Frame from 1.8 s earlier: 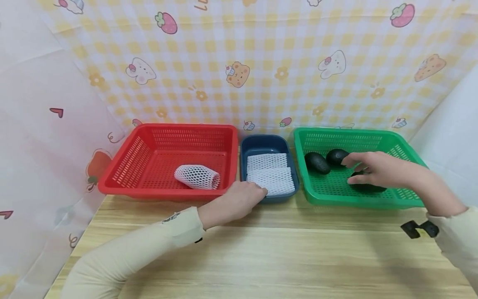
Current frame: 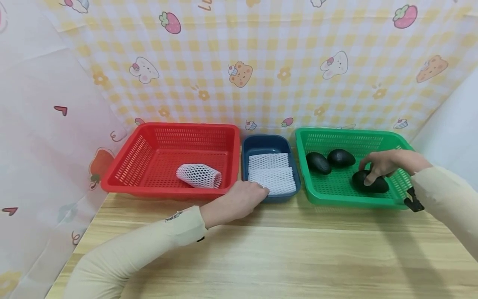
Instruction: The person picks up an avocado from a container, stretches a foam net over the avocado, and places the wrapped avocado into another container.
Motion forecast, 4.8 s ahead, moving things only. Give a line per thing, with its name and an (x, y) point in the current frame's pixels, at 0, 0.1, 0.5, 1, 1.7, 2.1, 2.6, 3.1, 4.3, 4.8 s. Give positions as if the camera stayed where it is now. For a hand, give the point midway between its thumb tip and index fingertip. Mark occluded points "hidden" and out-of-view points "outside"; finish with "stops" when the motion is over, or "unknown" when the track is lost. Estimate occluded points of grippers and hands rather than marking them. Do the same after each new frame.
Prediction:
dark avocado: (370, 182) (370, 180) (368, 169) (346, 161) (334, 164) (326, 170) (307, 194) (290, 222) (287, 226) (287, 226)
left hand: (258, 204) (258, 204) (257, 204) (257, 204) (258, 204) (258, 204) (259, 204) (259, 204) (268, 188) (272, 182)
right hand: (363, 176) (363, 175) (359, 166) (340, 164) (327, 165) (317, 172) (298, 194) (282, 222) (281, 229) (280, 228)

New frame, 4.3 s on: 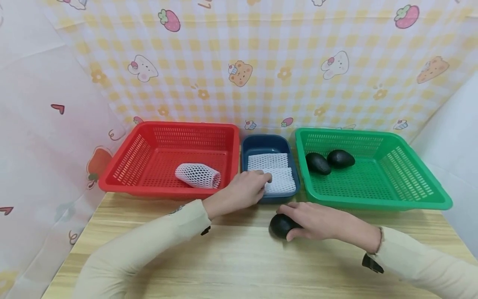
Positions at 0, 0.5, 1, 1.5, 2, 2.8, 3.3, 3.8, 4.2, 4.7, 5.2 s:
white foam net sleeve: (274, 180) (274, 180) (275, 178) (276, 176) (274, 171) (269, 174) (269, 170) (275, 168) (276, 172) (273, 180) (275, 173)
left hand: (267, 189) (272, 182) (269, 181) (270, 179) (266, 176) (257, 173) (255, 166) (263, 170) (264, 170) (252, 179) (247, 180)
right hand: (280, 229) (280, 229) (280, 229) (279, 229) (280, 229) (283, 218) (292, 177) (290, 174) (292, 183) (296, 180) (300, 177)

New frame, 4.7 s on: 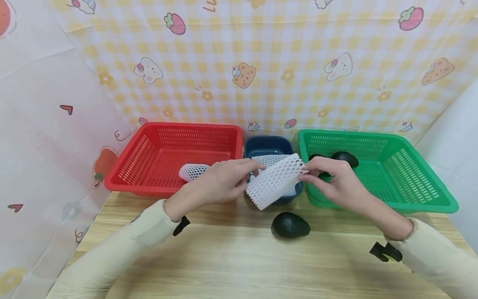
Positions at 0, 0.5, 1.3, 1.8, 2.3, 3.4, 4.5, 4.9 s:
white foam net sleeve: (276, 180) (277, 174) (269, 182) (265, 178) (268, 177) (259, 187) (259, 182) (260, 176)
left hand: (255, 180) (250, 181) (243, 170) (242, 166) (247, 166) (234, 160) (237, 165) (238, 165)
right hand: (299, 181) (302, 178) (292, 193) (287, 201) (284, 199) (284, 223) (282, 213) (281, 231)

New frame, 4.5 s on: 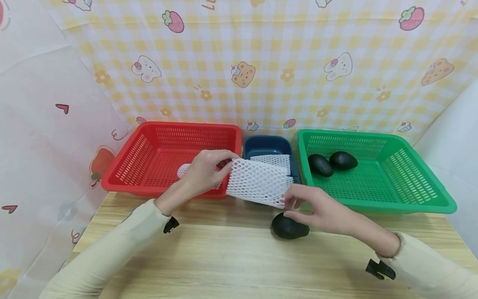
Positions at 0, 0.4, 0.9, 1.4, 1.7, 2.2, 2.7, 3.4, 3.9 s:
dark avocado: (290, 226) (289, 226) (289, 229) (289, 229) (291, 229) (299, 220) (306, 206) (315, 184) (311, 180)
right hand: (282, 214) (281, 231) (282, 231) (282, 233) (284, 232) (291, 223) (297, 209) (310, 187) (308, 183)

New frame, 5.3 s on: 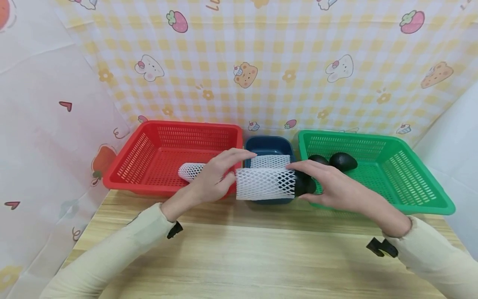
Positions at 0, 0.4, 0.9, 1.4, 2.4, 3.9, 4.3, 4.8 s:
dark avocado: (298, 183) (293, 184) (288, 187) (287, 185) (282, 180) (277, 181) stops
left hand: (246, 168) (267, 185) (271, 185) (271, 186) (266, 183) (271, 185) stops
right hand: (291, 186) (285, 185) (280, 186) (283, 184) (289, 181) stops

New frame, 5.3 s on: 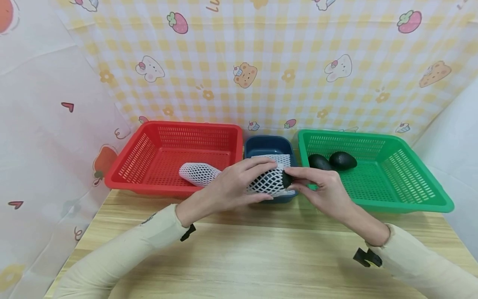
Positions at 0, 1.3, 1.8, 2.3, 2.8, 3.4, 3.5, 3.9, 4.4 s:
dark avocado: (271, 180) (266, 181) (265, 181) (267, 183) (268, 183) (260, 181) (257, 181) (247, 180) (233, 174)
white foam net sleeve: (265, 183) (264, 181) (264, 182) (266, 183) (268, 183) (263, 182) (261, 182) (251, 181) (238, 175)
left hand: (272, 185) (273, 183) (274, 185) (276, 188) (278, 186) (262, 185) (260, 184) (249, 181) (235, 176)
right hand: (286, 181) (280, 181) (280, 181) (271, 174) (267, 176) (272, 180) (276, 182) (297, 184) (309, 187)

